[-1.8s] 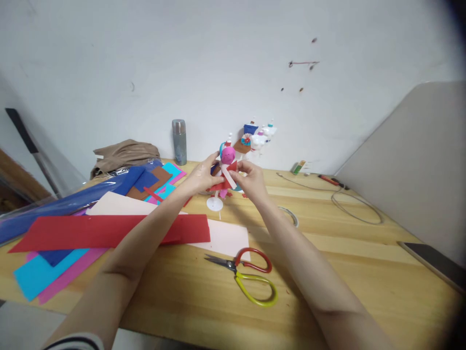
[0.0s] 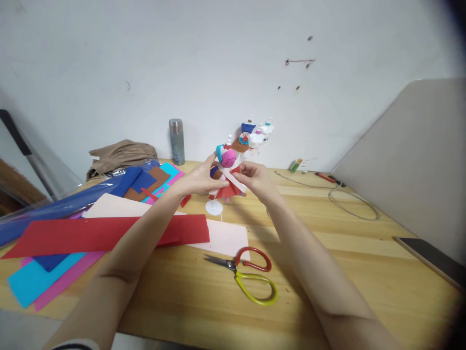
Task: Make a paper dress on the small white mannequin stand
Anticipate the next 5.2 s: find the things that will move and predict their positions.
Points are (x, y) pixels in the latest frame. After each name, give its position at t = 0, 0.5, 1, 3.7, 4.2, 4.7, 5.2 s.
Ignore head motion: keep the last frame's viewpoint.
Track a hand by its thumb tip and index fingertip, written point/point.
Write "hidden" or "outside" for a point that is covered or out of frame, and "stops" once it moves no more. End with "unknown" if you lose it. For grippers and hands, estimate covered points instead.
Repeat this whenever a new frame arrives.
small white mannequin stand with pink, red and turquoise paper dress: (225, 177) (223, 176) (221, 178) (216, 191) (220, 182) (222, 181) (224, 181)
right hand: (229, 175)/(237, 178) (227, 174)/(232, 176) (225, 175)/(230, 176) (209, 161)/(205, 170) (223, 162)/(220, 173) (235, 186)/(239, 189) (229, 178)/(230, 181)

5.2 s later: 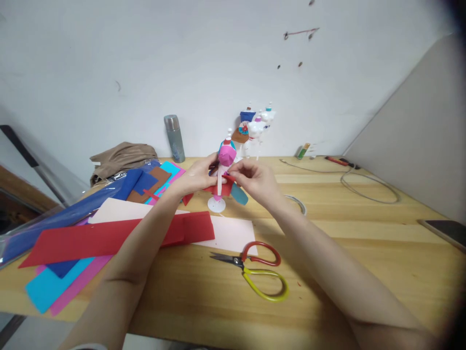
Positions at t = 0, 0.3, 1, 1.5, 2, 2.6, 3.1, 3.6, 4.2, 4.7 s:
left hand: (229, 181)/(229, 165) (229, 181)/(230, 165) (225, 181)/(231, 168) (227, 172)/(227, 169) (226, 175)/(224, 170) (224, 174)/(227, 169) (223, 176)/(230, 169) stops
right hand: (228, 173)/(230, 176) (230, 173)/(227, 176) (229, 172)/(224, 177) (230, 171)/(223, 176) (227, 172)/(223, 177) (229, 173)/(227, 173) (230, 173)/(234, 175) (235, 192)/(233, 178) (231, 178)/(233, 183) (232, 177)/(232, 181)

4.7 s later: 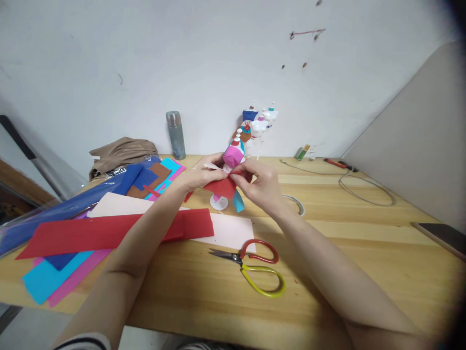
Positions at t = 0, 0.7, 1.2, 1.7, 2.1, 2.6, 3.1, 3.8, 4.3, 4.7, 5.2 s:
left hand: (227, 175)/(232, 170) (229, 174)/(232, 169) (230, 172)/(232, 170) (229, 172)/(232, 169) (228, 175)/(229, 172) (229, 173)/(229, 171) (229, 179)/(234, 167) (229, 179)/(233, 166) (216, 173)/(219, 153) (209, 163)/(211, 164) (212, 163)/(210, 165)
right hand: (234, 174)/(234, 178) (232, 173)/(236, 176) (232, 174)/(239, 178) (235, 170)/(240, 177) (233, 189)/(241, 191) (229, 182)/(238, 184) (229, 178)/(239, 182) (228, 175)/(237, 179) (228, 175)/(235, 179) (228, 175)/(236, 179) (237, 168)/(246, 175)

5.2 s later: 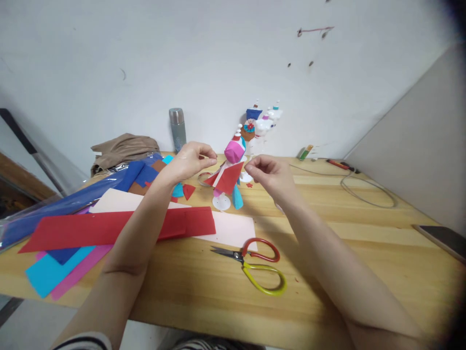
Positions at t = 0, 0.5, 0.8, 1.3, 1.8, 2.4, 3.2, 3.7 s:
left hand: (216, 161)/(214, 163) (222, 165)/(222, 172) (221, 177)/(219, 185) (207, 177)/(206, 172) (221, 184)/(212, 174) (211, 178)/(207, 182) (217, 172)/(220, 157) (218, 176)/(219, 177)
right hand: (241, 167)/(250, 173) (239, 171)/(246, 173) (236, 177)/(242, 177) (237, 171)/(245, 169) (234, 170)/(245, 168) (236, 169)/(243, 163) (230, 172)/(232, 157) (226, 168)/(231, 164)

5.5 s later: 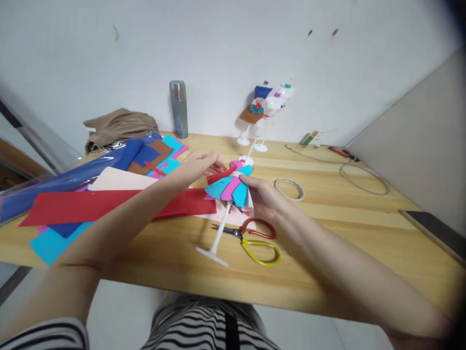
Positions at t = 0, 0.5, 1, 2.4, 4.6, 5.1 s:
small white mannequin stand with pink, red and turquoise paper dress: (234, 185) (230, 203) stops
left hand: (221, 152)/(225, 169) (229, 189)/(212, 200) (231, 181)/(228, 191) (226, 196)/(230, 198) unknown
right hand: (237, 171)/(231, 181) (241, 193)/(240, 206) (236, 192)/(226, 191) (233, 189)/(230, 196) (233, 194)/(235, 200) unknown

